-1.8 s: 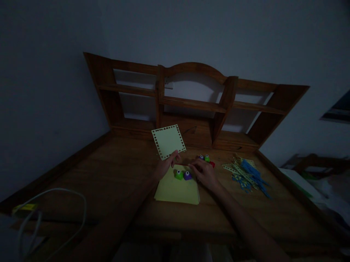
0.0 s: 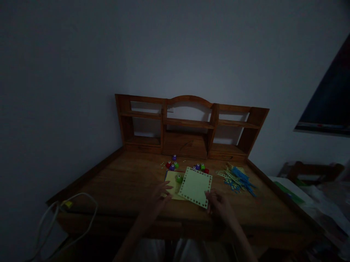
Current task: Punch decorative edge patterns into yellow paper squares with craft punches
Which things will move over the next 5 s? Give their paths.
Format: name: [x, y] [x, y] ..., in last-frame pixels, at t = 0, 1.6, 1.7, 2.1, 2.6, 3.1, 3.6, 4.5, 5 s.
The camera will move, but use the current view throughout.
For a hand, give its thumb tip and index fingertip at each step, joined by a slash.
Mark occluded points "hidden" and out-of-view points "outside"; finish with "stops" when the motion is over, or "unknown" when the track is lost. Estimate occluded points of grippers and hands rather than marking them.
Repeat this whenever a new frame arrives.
yellow paper square with punched border: [195, 186] [180, 176] [179, 179] [180, 182] stops
right hand: [208, 192]/[209, 199] [191, 177]/[189, 184] [190, 179]/[189, 186] [188, 194]/[186, 185] [184, 193]/[185, 192] stops

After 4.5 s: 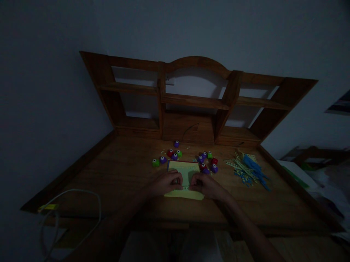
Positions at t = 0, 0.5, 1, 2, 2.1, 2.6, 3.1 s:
left hand: [182, 188]/[181, 186] [183, 189]/[182, 187] [178, 193]/[182, 189] [177, 197]/[187, 192] [177, 197]/[187, 192] unknown
right hand: [192, 188]/[193, 187] [191, 189]/[192, 187] [192, 189]/[192, 187] [191, 188]/[192, 187] [191, 188]/[192, 186] [195, 202]/[187, 188] [199, 199]/[193, 188]

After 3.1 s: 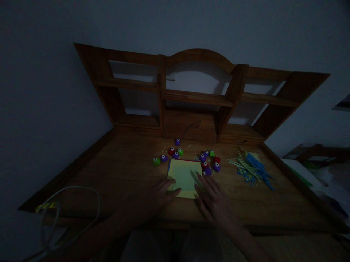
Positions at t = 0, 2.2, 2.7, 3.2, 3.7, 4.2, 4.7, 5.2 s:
left hand: [166, 197]/[181, 191] [164, 202]/[183, 189] [173, 187]/[181, 184] [183, 190]/[182, 185] [185, 191]/[184, 188] stops

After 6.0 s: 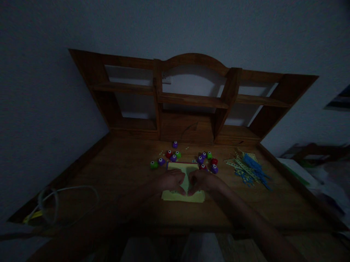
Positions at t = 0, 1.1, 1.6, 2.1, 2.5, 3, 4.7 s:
left hand: [185, 195]/[180, 185] [179, 200]/[179, 185] unknown
right hand: [190, 197]/[192, 187] [198, 199]/[199, 188] [192, 197]/[200, 188] [193, 198]/[198, 188] [191, 196]/[200, 188] [192, 198]/[200, 188] [200, 208]/[187, 195]

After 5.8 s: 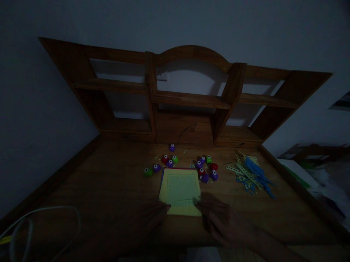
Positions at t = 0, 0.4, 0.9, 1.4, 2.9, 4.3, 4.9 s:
left hand: [156, 225]/[169, 211] [164, 228]/[180, 212] [158, 227]/[174, 210] [152, 223]/[168, 211] [166, 198]/[172, 186] stops
right hand: [212, 226]/[197, 209] [212, 226]/[199, 209] [214, 225]/[200, 209] [214, 225]/[201, 209] [174, 207]/[174, 202] [170, 209]/[171, 208] [169, 210]/[170, 210]

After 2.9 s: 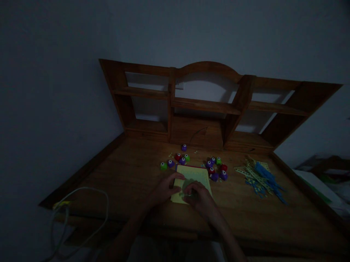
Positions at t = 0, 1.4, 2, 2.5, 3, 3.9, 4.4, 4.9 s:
left hand: [180, 188]/[185, 179] [180, 189]/[185, 178] [180, 189]/[185, 178] [180, 189]/[185, 178] [180, 189]/[185, 178] [183, 195]/[186, 178] stops
right hand: [187, 198]/[187, 193] [183, 197]/[185, 197] [183, 197]/[184, 198] [185, 197]/[185, 197] [187, 198]/[186, 198] [189, 199]/[189, 199] [192, 201]/[189, 196] [196, 204]/[194, 203]

